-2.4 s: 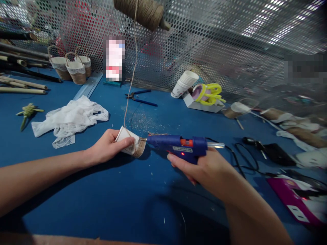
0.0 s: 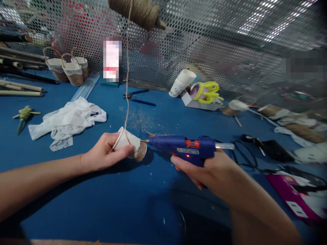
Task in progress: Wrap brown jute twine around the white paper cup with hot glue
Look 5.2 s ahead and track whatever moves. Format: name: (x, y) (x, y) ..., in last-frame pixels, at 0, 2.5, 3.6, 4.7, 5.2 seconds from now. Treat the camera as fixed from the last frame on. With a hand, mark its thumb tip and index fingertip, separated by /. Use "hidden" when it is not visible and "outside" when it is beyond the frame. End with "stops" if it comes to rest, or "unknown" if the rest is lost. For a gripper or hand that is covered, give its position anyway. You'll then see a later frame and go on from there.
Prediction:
blue hot glue gun: (185, 147) hidden (180, 145) (178, 117) (175, 119)
left hand: (131, 147)/(124, 157) (130, 144)/(126, 153) (131, 150)/(124, 161) (133, 150)/(124, 159) (134, 154)/(126, 163)

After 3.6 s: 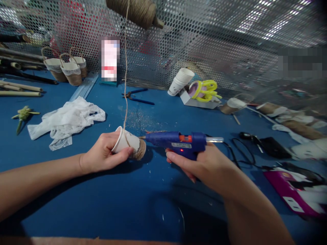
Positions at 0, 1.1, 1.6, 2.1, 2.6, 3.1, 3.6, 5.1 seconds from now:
white paper cup partly wrapped in twine: (129, 144) (131, 145) (132, 149) (133, 149) (135, 153) stops
blue hot glue gun: (179, 143) (177, 116) (175, 121) stops
brown jute twine strand: (127, 104) (126, 102) (128, 104) (161, 106) (160, 106) (162, 107) (160, 107) (145, 106)
left hand: (131, 149)/(123, 159) (132, 148)/(123, 158) (133, 153)/(125, 161) (137, 148)/(138, 148) (138, 158)/(139, 157) (137, 161)/(134, 162) (134, 160)/(131, 164) (132, 160)/(125, 167)
right hand: (165, 154)/(177, 163) (177, 117)/(179, 122) (124, 126)/(121, 133) (152, 127)/(151, 124) (149, 127)/(151, 125) (150, 128)/(151, 127) (149, 128)/(150, 127) (140, 137)/(140, 136)

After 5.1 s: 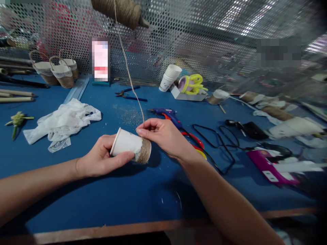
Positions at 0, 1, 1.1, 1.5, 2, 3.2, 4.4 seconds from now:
white paper cup partly wrapped in twine: (131, 146) (131, 135) (131, 136) (131, 139) (132, 142) (138, 164) (132, 150)
brown jute twine strand: (139, 103) (132, 101) (131, 102) (134, 102) (132, 103) (128, 108) (110, 110)
left hand: (131, 154)/(125, 160) (134, 143)/(137, 135) (133, 137)/(135, 133) (134, 144)/(136, 140) (134, 145)/(135, 148) (140, 165)/(134, 174) (135, 142)/(133, 156)
right hand: (136, 132)/(137, 131) (144, 133)/(144, 128) (143, 135)/(142, 130) (145, 131)/(142, 129) (142, 132)/(137, 131) (144, 145)/(135, 153) (136, 141)/(130, 137)

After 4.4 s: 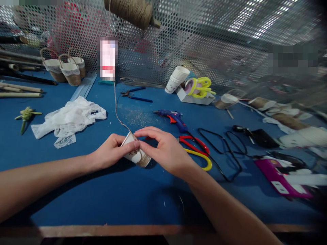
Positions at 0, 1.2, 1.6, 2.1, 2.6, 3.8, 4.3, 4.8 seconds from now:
white paper cup partly wrapped in twine: (136, 150) (133, 143) (132, 140) (130, 135) stops
blue hot glue gun: (172, 117) (172, 117) (189, 109) (178, 142) (174, 144) (174, 149) stops
brown jute twine strand: (116, 109) (116, 104) stops
left hand: (139, 143)/(137, 157) (135, 137)/(136, 148) (134, 134)/(134, 145) (131, 130)/(130, 142) (132, 129)/(132, 141) (132, 129)/(134, 139) stops
right hand: (140, 141)/(134, 137) (173, 122)/(175, 121) (178, 124)/(182, 122) (165, 154)/(166, 151) (167, 147)/(166, 150) (168, 152)/(165, 156) (168, 153)/(166, 157) (168, 152)/(167, 158)

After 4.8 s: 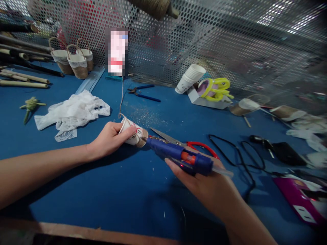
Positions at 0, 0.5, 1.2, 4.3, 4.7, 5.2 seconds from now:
right hand: (173, 158)/(171, 164) (174, 158)/(170, 161) (174, 152)/(168, 154) unknown

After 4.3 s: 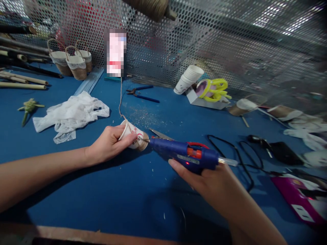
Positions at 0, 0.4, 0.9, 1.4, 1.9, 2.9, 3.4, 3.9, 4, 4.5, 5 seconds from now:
white paper cup partly wrapped in twine: (134, 136) (134, 136) (134, 136) (134, 136) (134, 136) (134, 134) (133, 135) (134, 135) (135, 134) (136, 135) (142, 154)
blue hot glue gun: hidden (184, 152) (181, 156) (183, 154) (181, 146) (182, 151) (178, 156) (195, 135) (200, 123) (175, 112) (181, 117)
brown jute twine strand: (121, 101) (121, 100) (121, 101) (121, 100) (120, 100) (120, 100) (120, 100) (119, 98) (119, 97) (117, 94) (121, 100)
left hand: (135, 135)/(135, 145) (136, 135)/(136, 144) (135, 134)/(137, 140) (135, 135)/(134, 145) (135, 135)/(132, 146) (135, 132)/(138, 137) (135, 130)/(137, 138) (135, 132)/(136, 141) (134, 132)/(135, 141) (137, 134)/(135, 144) (142, 153)/(132, 166)

